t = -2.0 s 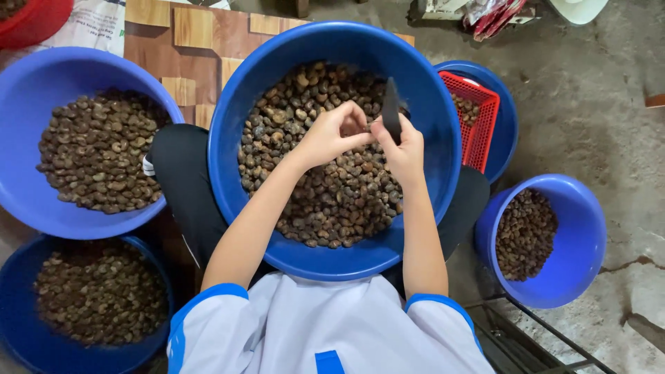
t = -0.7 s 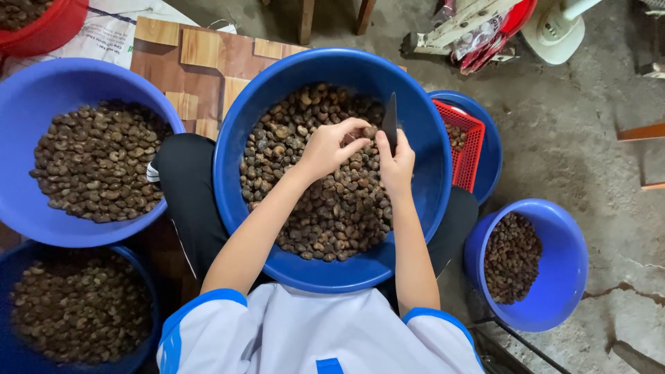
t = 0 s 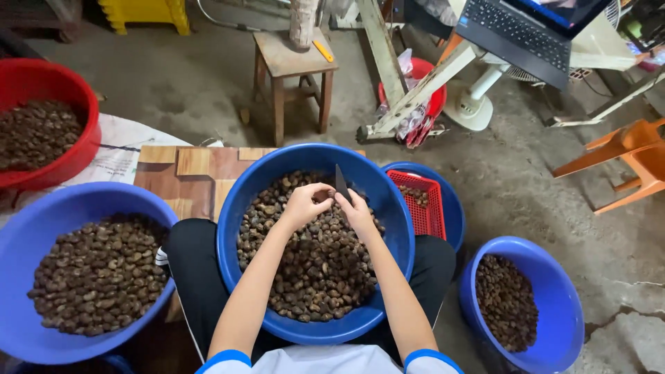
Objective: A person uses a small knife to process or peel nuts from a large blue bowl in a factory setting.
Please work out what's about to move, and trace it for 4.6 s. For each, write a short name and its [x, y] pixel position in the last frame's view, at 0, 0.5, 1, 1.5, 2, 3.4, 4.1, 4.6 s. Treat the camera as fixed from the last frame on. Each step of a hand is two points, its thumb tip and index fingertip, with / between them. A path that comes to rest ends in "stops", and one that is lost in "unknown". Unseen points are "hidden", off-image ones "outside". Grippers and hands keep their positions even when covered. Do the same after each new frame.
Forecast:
small dark knife: [342, 187] [344, 189] [343, 188] [407, 171] [342, 180] [341, 186] [348, 178] [434, 180]
brown cashew nut: [330, 193] [320, 182] [328, 185] hidden hidden hidden hidden hidden
left hand: [332, 201]/[335, 190] [323, 186]/[325, 189] [329, 191]/[329, 191] [321, 209]/[315, 199] [327, 203]/[326, 189] [332, 199]/[332, 195] [332, 196]/[329, 187] [316, 227]/[316, 222]
right hand: [336, 194]/[334, 200] [347, 198]/[344, 197] [346, 192]/[345, 196] [397, 168]/[396, 174] [332, 189]/[335, 189] [337, 191]/[338, 197] [350, 178]/[343, 190] [418, 174]/[433, 176]

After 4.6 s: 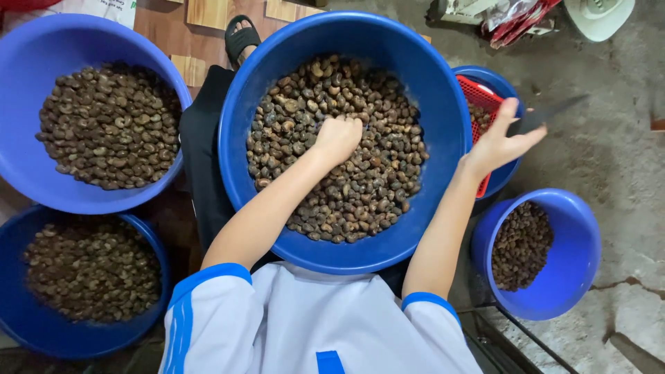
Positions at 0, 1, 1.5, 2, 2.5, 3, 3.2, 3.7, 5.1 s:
small dark knife: [537, 117] [391, 96] [399, 101] [409, 96] [387, 94] [396, 92] [399, 90] [396, 96] [517, 96]
brown cashew nut: hidden [373, 83] [378, 93] [387, 108] [371, 88] [378, 112] [385, 103] [382, 92] hidden
left hand: [349, 135]/[350, 129] [370, 91]/[380, 99] [376, 100]/[381, 104] [381, 114]/[386, 100] [369, 96]/[371, 82] [380, 119]/[385, 102] [383, 110]/[386, 102] [377, 99]/[381, 98] [365, 182]/[347, 157]
right hand: [517, 103]/[538, 110] [395, 108]/[392, 118] [393, 107]/[395, 122] [392, 110]/[387, 112] [390, 107]/[395, 119] [390, 108]/[377, 113] [393, 107]/[378, 108] [399, 108]/[392, 114] [499, 98]/[498, 103]

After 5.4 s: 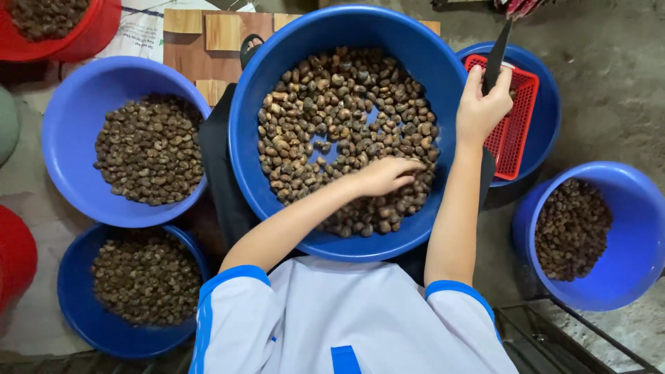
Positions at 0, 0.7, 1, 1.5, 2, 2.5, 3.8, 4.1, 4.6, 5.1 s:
small dark knife: [495, 60] [384, 81] [374, 77] [382, 74] [394, 70] [375, 88] [404, 67] [528, 83] [487, 66] [380, 91]
brown cashew nut: hidden [368, 98] [359, 81] [359, 79] [376, 90] [359, 71] [385, 87] hidden hidden hidden
left hand: [413, 179]/[426, 166] [370, 107]/[375, 97] [356, 87]/[357, 77] [356, 90]/[356, 79] [371, 95]/[381, 105] [358, 80]/[363, 87] [387, 110]/[383, 105] [324, 96]/[303, 76] [397, 152]/[392, 145] [369, 90]/[376, 97]
right hand: [480, 67]/[481, 73] [375, 94]/[380, 96] [383, 89]/[381, 98] [384, 86]/[386, 99] [382, 89]/[376, 88] [377, 96]/[378, 106] [396, 81]/[392, 83] [510, 66]/[519, 69] [472, 64]/[464, 86] [377, 98]/[375, 89]

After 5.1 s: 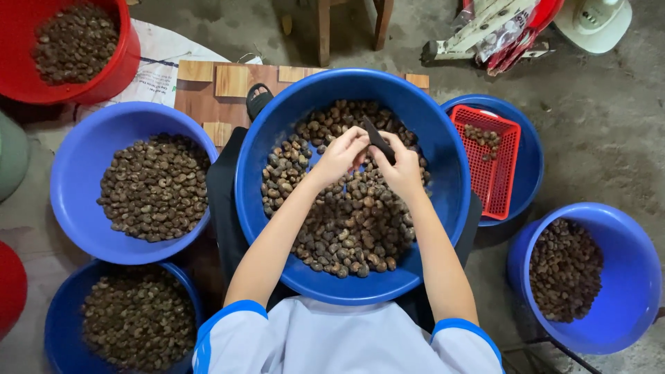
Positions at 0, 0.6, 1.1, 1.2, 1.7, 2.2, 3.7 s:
small dark knife: [377, 140] [371, 134] [375, 132] [384, 127] [381, 128] [389, 128] [525, 138]
brown cashew nut: [366, 139] [356, 127] [363, 131] [371, 140] [365, 131] [372, 142] hidden
left hand: [367, 139]/[373, 145] [355, 133]/[356, 137] [362, 135]/[362, 132] [370, 147]/[369, 137] [364, 138]/[363, 128] [365, 148]/[367, 137] [362, 170]/[366, 166]
right hand: [374, 146]/[373, 138] [374, 146]/[377, 150] [378, 145]/[386, 156] [388, 139]/[385, 154] [387, 140]/[378, 147] [388, 140]/[383, 151] [499, 134]/[523, 132]

